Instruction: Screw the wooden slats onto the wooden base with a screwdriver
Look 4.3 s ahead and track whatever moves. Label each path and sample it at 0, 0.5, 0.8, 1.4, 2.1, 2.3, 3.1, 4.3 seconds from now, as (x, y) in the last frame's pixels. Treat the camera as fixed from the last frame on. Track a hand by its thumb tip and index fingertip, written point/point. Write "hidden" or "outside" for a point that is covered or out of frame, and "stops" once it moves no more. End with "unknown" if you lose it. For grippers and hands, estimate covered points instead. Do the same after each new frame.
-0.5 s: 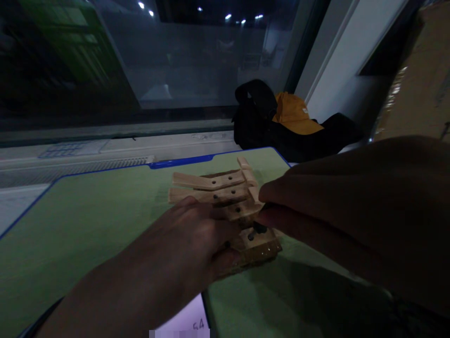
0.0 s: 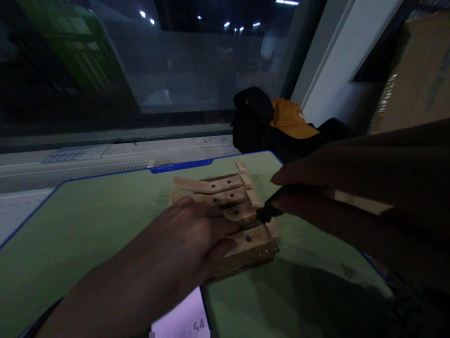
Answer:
black-handled screwdriver: hidden hidden hidden (413, 326) (351, 312) (356, 318) outside outside
wooden base with slats: (228, 220) (230, 223) (227, 223) (227, 224) (227, 224) (227, 224) (229, 223) (219, 201)
left hand: (246, 240)/(249, 249) (235, 217)/(231, 226) (229, 215)/(228, 224) (158, 221)/(164, 213) (174, 253)/(174, 224) (176, 256)/(174, 226) (196, 252)/(188, 215) (166, 197)/(177, 199)

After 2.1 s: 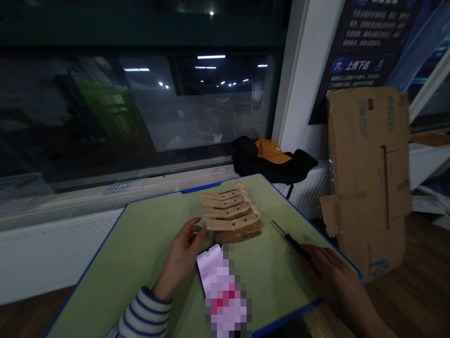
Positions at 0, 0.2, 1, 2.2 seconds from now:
wooden base with slats: (233, 214) (233, 214) (234, 213) (227, 205)
left hand: (206, 229)/(202, 220) (208, 229)/(203, 219) (218, 225)/(210, 213) (199, 202)/(201, 207)
right hand: (301, 258)/(300, 248) (302, 256)/(298, 244) (254, 213)/(254, 207) (245, 190)/(245, 187)

